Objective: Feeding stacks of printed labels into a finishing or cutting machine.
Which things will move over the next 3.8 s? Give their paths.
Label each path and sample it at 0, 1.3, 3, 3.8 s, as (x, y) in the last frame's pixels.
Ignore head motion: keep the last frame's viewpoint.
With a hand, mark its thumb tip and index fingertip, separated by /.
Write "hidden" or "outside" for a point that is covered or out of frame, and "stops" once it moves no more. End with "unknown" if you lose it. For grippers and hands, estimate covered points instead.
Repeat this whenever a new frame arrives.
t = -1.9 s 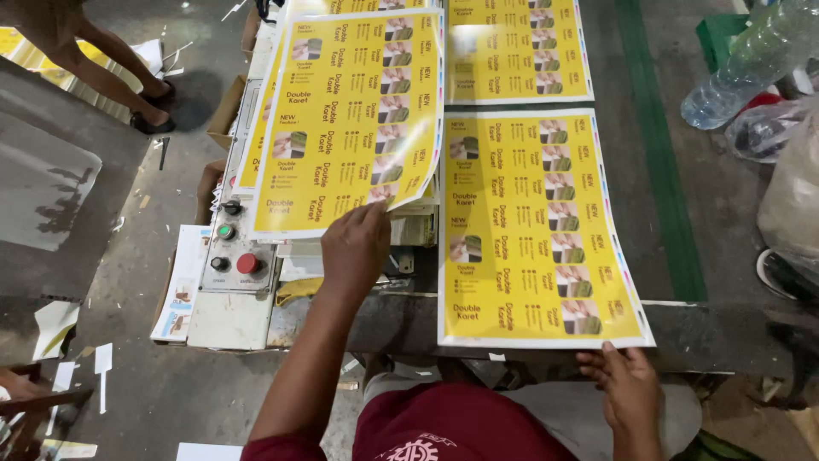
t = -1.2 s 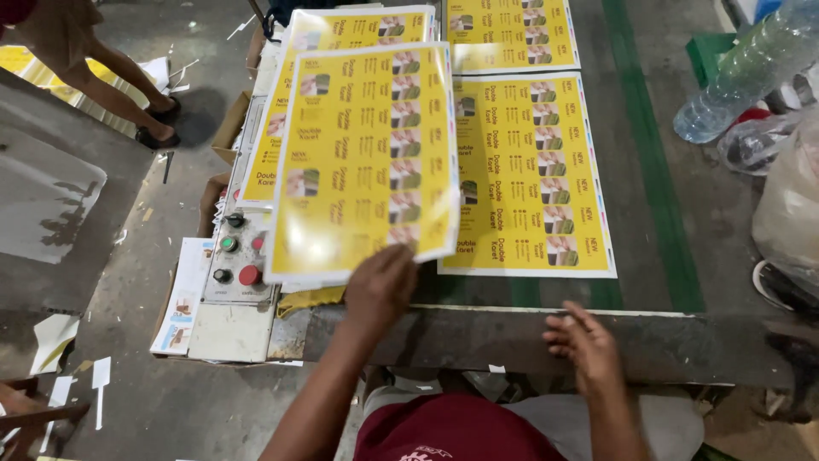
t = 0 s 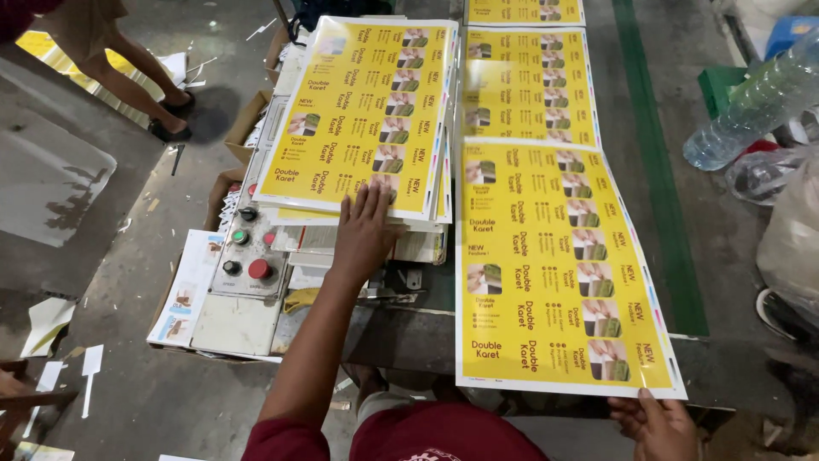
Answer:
yellow printed label sheet: (561, 262) (513, 49) stops
yellow printed label sheet: (358, 115) (370, 151) (543, 247) (532, 189)
yellow printed label sheet: hidden (387, 32) (334, 94) (380, 62)
left hand: (406, 230)/(384, 190) (391, 248)/(395, 231) (369, 202)/(369, 193) (378, 201)/(380, 189)
right hand: (646, 393)/(638, 384) (604, 301)/(616, 294) (622, 352)/(630, 332) (593, 291)/(595, 287)

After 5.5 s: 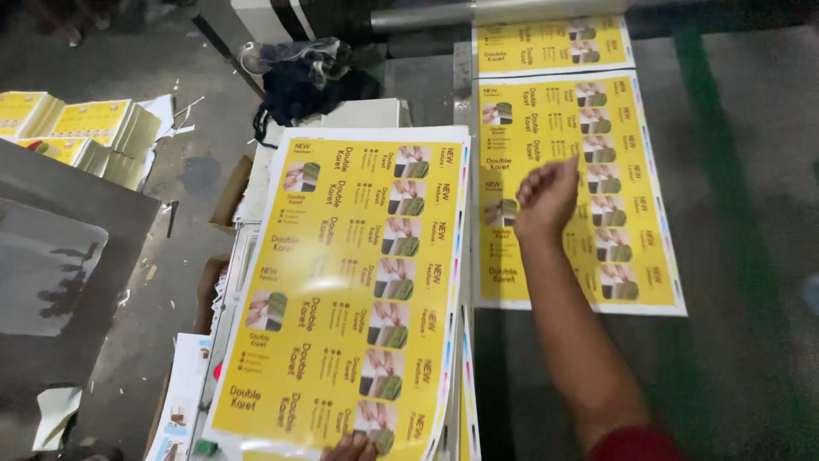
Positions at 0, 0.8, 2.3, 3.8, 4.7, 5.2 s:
yellow printed label sheet: (346, 288) outside (549, 366) stops
yellow printed label sheet: hidden (346, 308) (366, 420) (585, 364) (564, 288) (564, 288)
yellow printed label sheet: hidden hidden (337, 254) (338, 394) outside outside
left hand: (372, 443)/(374, 434) outside/(441, 452) outside outside/(402, 447) outside outside/(411, 436)
right hand: (573, 162)/(549, 176) outside outside/(575, 438) outside/(652, 453) outside outside

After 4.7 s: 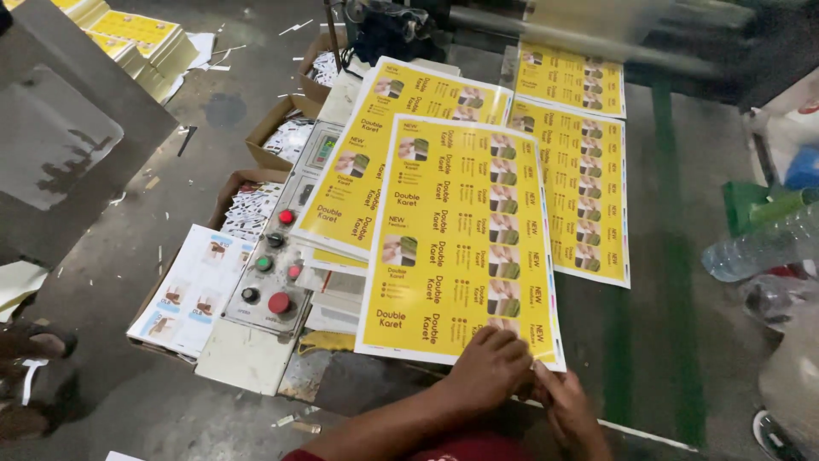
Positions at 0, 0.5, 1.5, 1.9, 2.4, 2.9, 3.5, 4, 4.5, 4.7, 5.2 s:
yellow printed label sheet: (461, 237) (536, 285) (575, 260) (623, 156) (623, 156) (623, 156) (623, 156) (623, 156) (623, 156) (623, 156) hidden
yellow printed label sheet: (374, 141) (374, 141) (472, 174) (494, 190) (583, 268) (610, 308) (610, 310) (623, 261) (670, 226) stops
yellow printed label sheet: hidden hidden hidden (466, 154) (466, 154) (466, 154) (474, 180) (465, 177) (468, 199) (471, 237) (539, 288)
left hand: (524, 373)/(524, 357) (438, 293)/(434, 264) (421, 276)/(425, 266) (437, 300)/(441, 287) (514, 385)/(519, 358) (424, 293)/(422, 249) (423, 268)/(427, 253) (427, 270)/(430, 261) (455, 309)/(460, 297) (502, 362)/(504, 345) (448, 307)/(452, 289)
right hand: (541, 369)/(530, 362) (616, 418)/(614, 408) (599, 371)/(602, 367) (575, 378)/(577, 366) (545, 387)/(536, 382) (623, 444)/(622, 438) (609, 446)/(608, 442) (594, 378)/(594, 375) (567, 371)/(573, 360) (515, 389)/(514, 366) (613, 422)/(615, 408)

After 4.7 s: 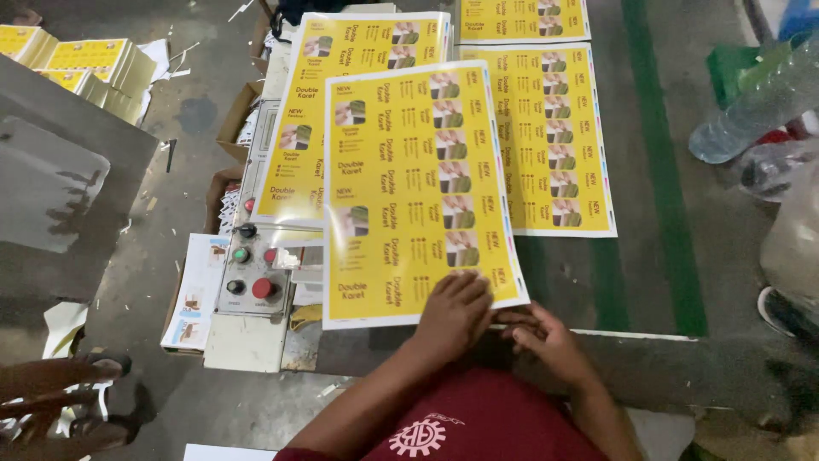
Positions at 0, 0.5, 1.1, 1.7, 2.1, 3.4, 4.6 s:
yellow printed label sheet: (418, 192) (514, 230) (583, 326) (557, 264) (548, 194) (525, 99) (525, 99)
yellow printed label sheet: (352, 64) (352, 64) (352, 64) (375, 209) (367, 188) (352, 150) (532, 268)
left hand: (491, 308)/(490, 292) (429, 267)/(429, 247) (398, 255)/(395, 232) (387, 249)/(390, 231) (389, 249)/(397, 232) (385, 241)/(392, 225) (437, 271)/(433, 246)
right hand: (521, 329)/(518, 306) (624, 339)/(625, 325) (669, 418)/(669, 408) (623, 338)/(622, 331) (620, 269)/(619, 272) (503, 238)/(489, 258) (616, 357)/(611, 350)

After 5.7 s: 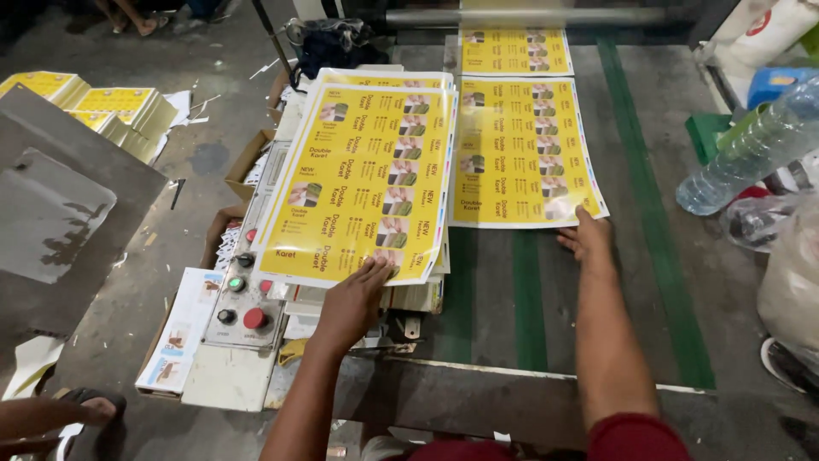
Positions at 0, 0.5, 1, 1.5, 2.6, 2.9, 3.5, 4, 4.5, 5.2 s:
yellow printed label sheet: (522, 151) (536, 126) (536, 126) (536, 126) hidden hidden hidden hidden hidden hidden
yellow printed label sheet: (361, 179) (449, 231) (554, 281) (533, 226) (536, 64) stops
yellow printed label sheet: hidden (348, 165) (348, 165) (367, 184) (539, 295) (567, 317) (560, 306) (550, 286) (539, 188) (570, 160)
yellow printed label sheet: hidden hidden hidden hidden (380, 200) (380, 200) (380, 200) (380, 200) (371, 161) (466, 250)
left hand: (379, 288)/(391, 267) (493, 373)/(492, 337) (401, 284)/(385, 245) (396, 275)/(399, 261) (420, 342)/(417, 341) (441, 335)/(421, 307) (440, 328)/(421, 300) (427, 330)/(421, 325) (383, 266)/(383, 245) (489, 365)/(493, 345)
right hand: (583, 209)/(594, 213) (509, 355)/(500, 341) (613, 393)/(607, 385) (588, 313)/(591, 308) (629, 415)/(626, 408) (658, 449)/(656, 444) (647, 438)/(643, 429) (618, 401)/(614, 394) (600, 256)/(604, 257) (511, 360)/(507, 341)

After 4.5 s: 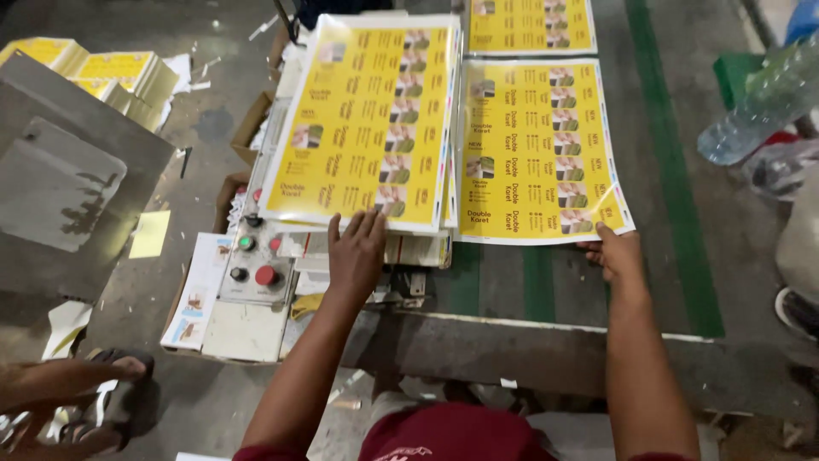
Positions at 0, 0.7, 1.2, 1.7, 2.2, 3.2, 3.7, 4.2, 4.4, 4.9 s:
yellow printed label sheet: (537, 151) (548, 98) (548, 98) (548, 98) (548, 98) (548, 98) (548, 98) hidden hidden hidden
yellow printed label sheet: (365, 122) (454, 201) (560, 251) (539, 224) (503, 48) stops
yellow printed label sheet: hidden (352, 122) (352, 122) (366, 134) (372, 139) (539, 248) (535, 246) (531, 245) (541, 215) (542, 165)
yellow printed label sheet: hidden hidden hidden hidden (391, 32) (391, 32) (350, 127) (357, 140) (361, 145) (373, 154)
left hand: (383, 233)/(382, 212) (486, 324)/(490, 304) (419, 243)/(391, 197) (399, 238)/(398, 222) (398, 236)/(401, 225) (410, 243)/(403, 215) (400, 235)/(398, 226) (407, 239)/(408, 237) (397, 239)/(398, 236) (395, 252)/(393, 240)
right hand: (602, 223)/(606, 225) (510, 323)/(507, 306) (620, 366)/(615, 363) (600, 337)/(596, 334) (588, 287)/(588, 281) (628, 365)/(626, 352) unknown

